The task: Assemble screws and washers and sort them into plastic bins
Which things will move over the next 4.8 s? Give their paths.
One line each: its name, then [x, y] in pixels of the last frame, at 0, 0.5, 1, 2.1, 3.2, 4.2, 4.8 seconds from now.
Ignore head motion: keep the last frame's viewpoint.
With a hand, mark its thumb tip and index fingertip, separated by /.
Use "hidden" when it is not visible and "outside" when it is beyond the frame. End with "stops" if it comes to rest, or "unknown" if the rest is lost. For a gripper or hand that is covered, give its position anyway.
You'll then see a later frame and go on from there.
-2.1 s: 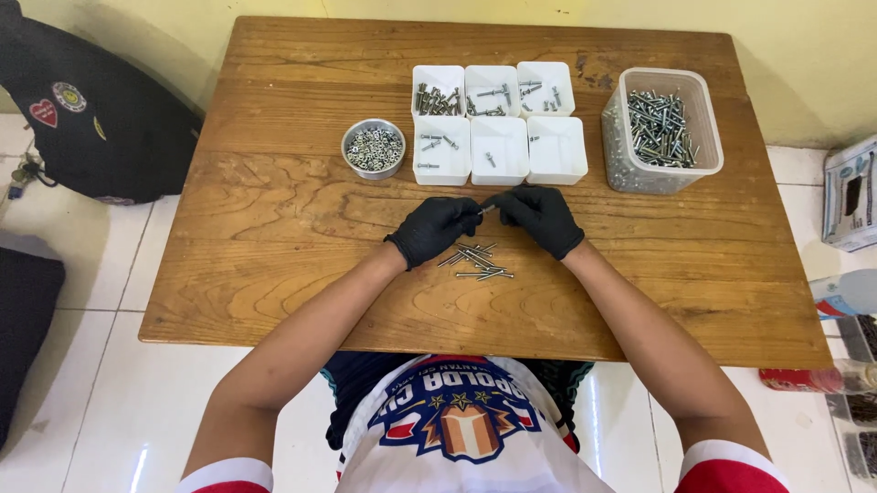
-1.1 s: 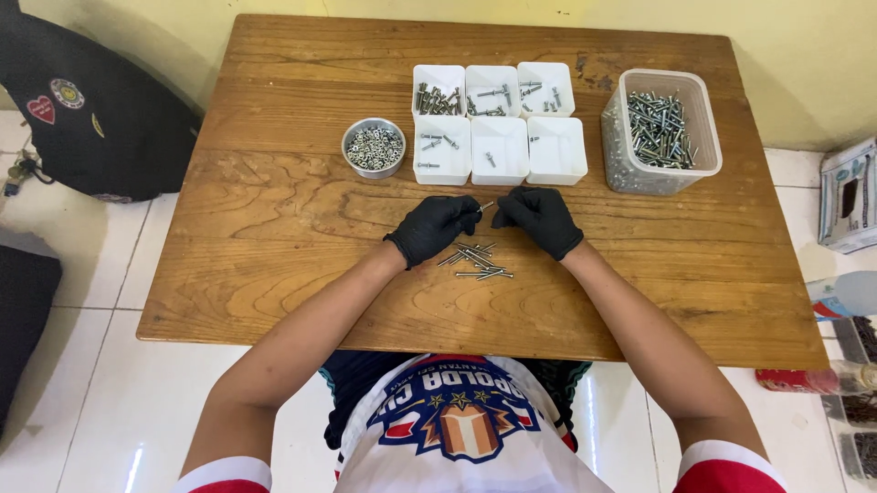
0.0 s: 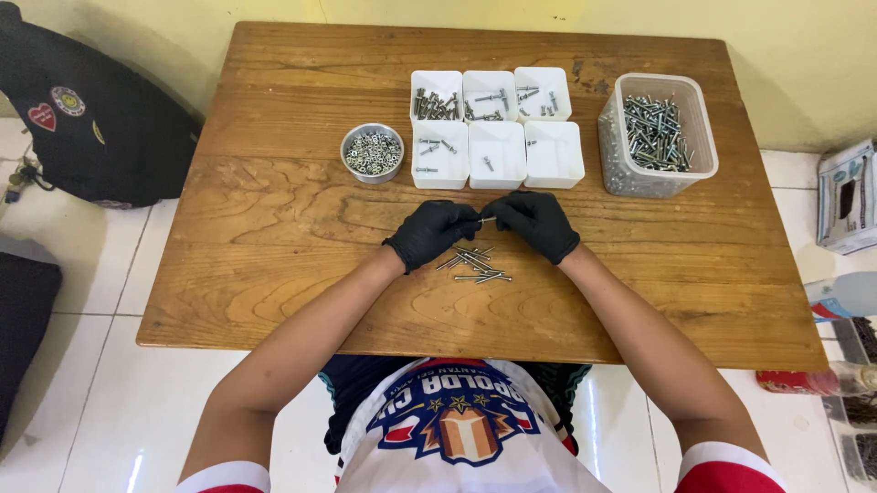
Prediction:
right hand: [489, 205]/[492, 223] [489, 211]/[491, 222] [483, 223]/[482, 213] [486, 218]/[482, 210] [487, 214]/[487, 207] stops

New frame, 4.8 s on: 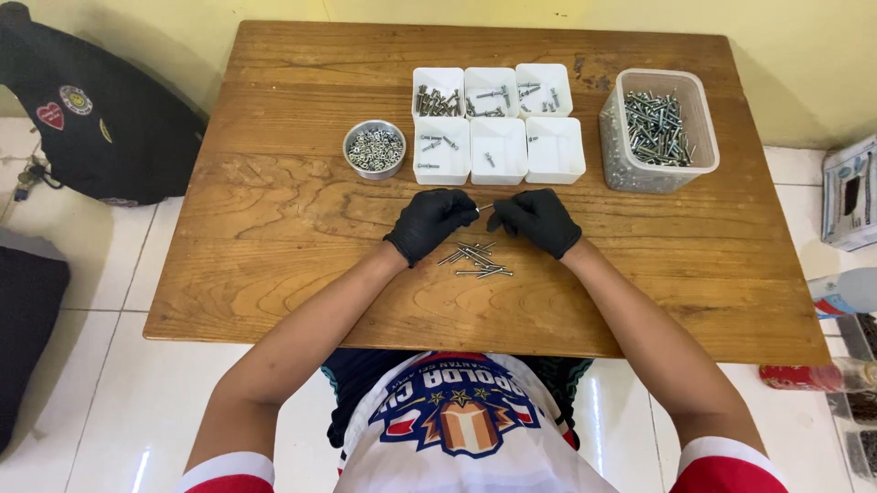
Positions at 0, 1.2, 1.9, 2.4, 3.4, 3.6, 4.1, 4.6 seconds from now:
left hand: [474, 212]/[475, 210] [449, 86]/[456, 81] [451, 74]/[455, 74] [484, 205]/[494, 179] [484, 222]/[487, 203] [482, 210]/[481, 185] [432, 94]/[449, 77] [489, 176]/[496, 168]
right hand: [491, 205]/[497, 227] [491, 213]/[487, 206] [492, 214]/[486, 205] [485, 217]/[487, 204] [488, 214]/[494, 203] [490, 210]/[497, 189] [494, 213]/[489, 199] [483, 239]/[484, 224]

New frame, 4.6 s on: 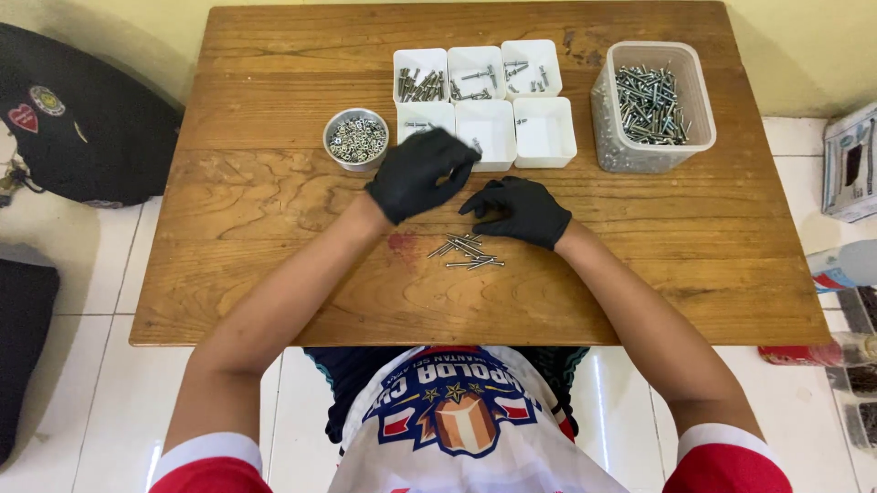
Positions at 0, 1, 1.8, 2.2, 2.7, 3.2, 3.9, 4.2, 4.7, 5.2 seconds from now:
silver screw: hidden [463, 212] [452, 193] [450, 192] [445, 200] [450, 196] [459, 202] stops
medium silver screw with nut: [474, 75] [474, 75] [474, 75] [474, 75] [474, 75] [474, 75] [474, 75] [472, 97] [468, 139] [463, 189]
left hand: [471, 165]/[477, 156] [456, 201]/[457, 190] [455, 193]/[453, 188] [450, 191]/[447, 188] [451, 199]/[449, 194] [449, 200]/[448, 193] [457, 208]/[459, 198] [454, 205]/[455, 193] [453, 198]/[454, 192] [455, 197]/[453, 190]
right hand: [469, 229]/[471, 213] [470, 210]/[470, 198] [474, 190]/[470, 181] [477, 189]/[471, 181] [475, 194]/[466, 189] [474, 183]/[469, 178] [482, 65]/[482, 59] [484, 75]/[484, 76] [480, 154]/[464, 144] [464, 188]/[463, 178]

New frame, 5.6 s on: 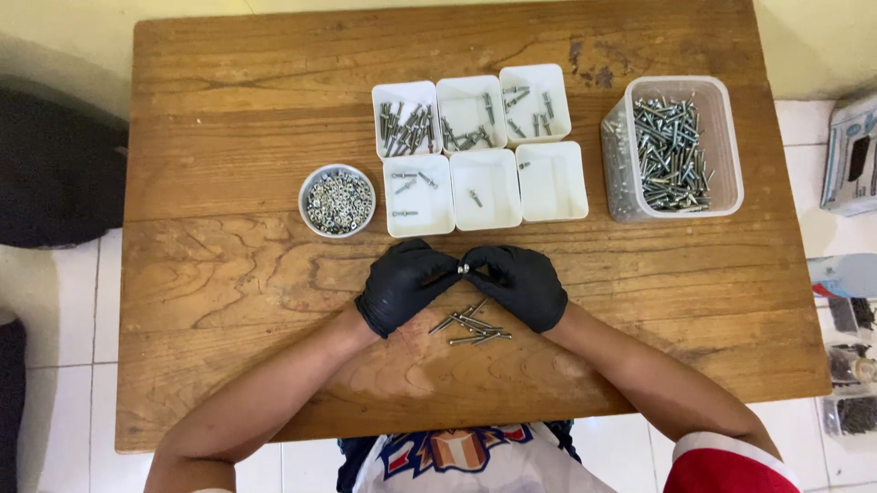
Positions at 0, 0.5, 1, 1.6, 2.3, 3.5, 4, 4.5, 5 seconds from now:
medium silver screw with nut: [466, 268] [466, 272] [466, 113] hidden hidden hidden hidden hidden hidden
small silver nut: hidden hidden hidden hidden [470, 273] [479, 282] [484, 289] hidden hidden
left hand: [457, 275]/[454, 269] [457, 272]/[454, 265] [451, 273]/[454, 268] [451, 268]/[449, 256] [458, 267]/[460, 250] [457, 279]/[465, 266] [464, 279]/[462, 271] [454, 279]/[453, 290] [450, 275]/[453, 271]
right hand: [470, 272]/[469, 254] [470, 274]/[467, 259] [480, 120]/[475, 107] [348, 197]/[354, 201] [483, 274]/[476, 271] [477, 281]/[483, 277] [484, 295]/[479, 283] [469, 308]/[464, 294] [458, 291]/[458, 269]

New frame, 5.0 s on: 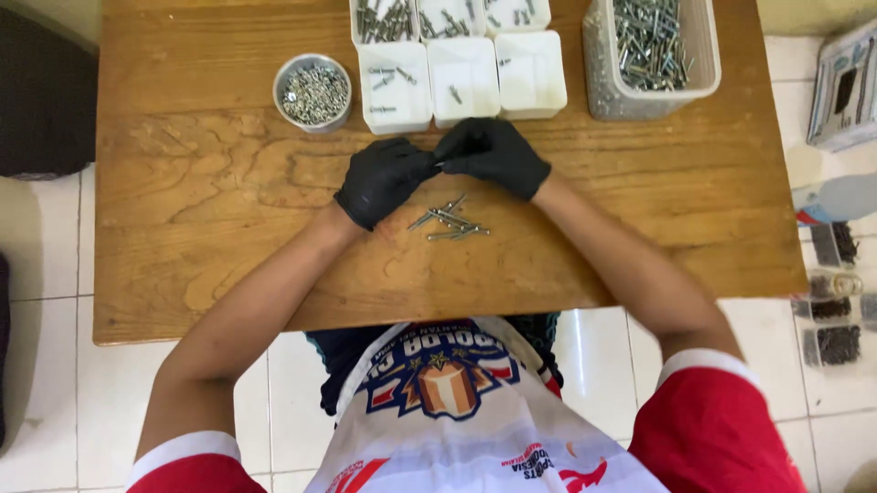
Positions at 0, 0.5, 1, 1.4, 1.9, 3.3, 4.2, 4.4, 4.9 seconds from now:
silver screw: [438, 164] [442, 162] [440, 152] [437, 149] [437, 151] [436, 151] stops
left hand: [430, 167]/[434, 163] [437, 165]/[439, 158] [434, 159]/[438, 150] [429, 156]/[435, 147] [432, 156]/[435, 148] [431, 155]/[430, 148] [260, 371]/[268, 400] [326, 365]/[316, 368] [302, 358]/[294, 361]
right hand: [436, 172]/[436, 151] [440, 158]/[452, 153] [466, 141]/[464, 160] [461, 141]/[474, 166] [465, 124]/[453, 145] [451, 150]/[440, 133] [451, 149]/[452, 140] stops

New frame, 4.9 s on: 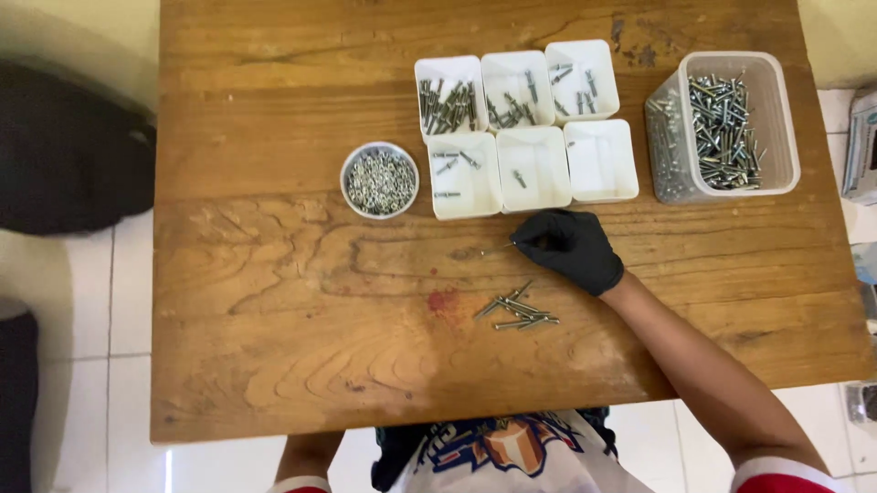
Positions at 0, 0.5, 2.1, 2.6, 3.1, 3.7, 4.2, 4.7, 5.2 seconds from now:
silver screw: [497, 248] [497, 245] [495, 251] [511, 253] [504, 264] [503, 266] [509, 267] [520, 247] [508, 247]
small silver nut: [513, 244] [512, 240] [509, 247] [522, 253] [517, 261] [517, 261] [517, 262] [533, 245] [517, 242]
left hand: [338, 428]/[330, 433] [311, 416]/[302, 420] unknown
right hand: [519, 247]/[518, 238] [517, 243]/[515, 236] [512, 250]/[514, 239] [522, 253]/[517, 248] [523, 262]/[510, 254] [524, 264]/[514, 252] [520, 261]/[517, 252] [531, 250]/[533, 237] [526, 250]/[534, 254]

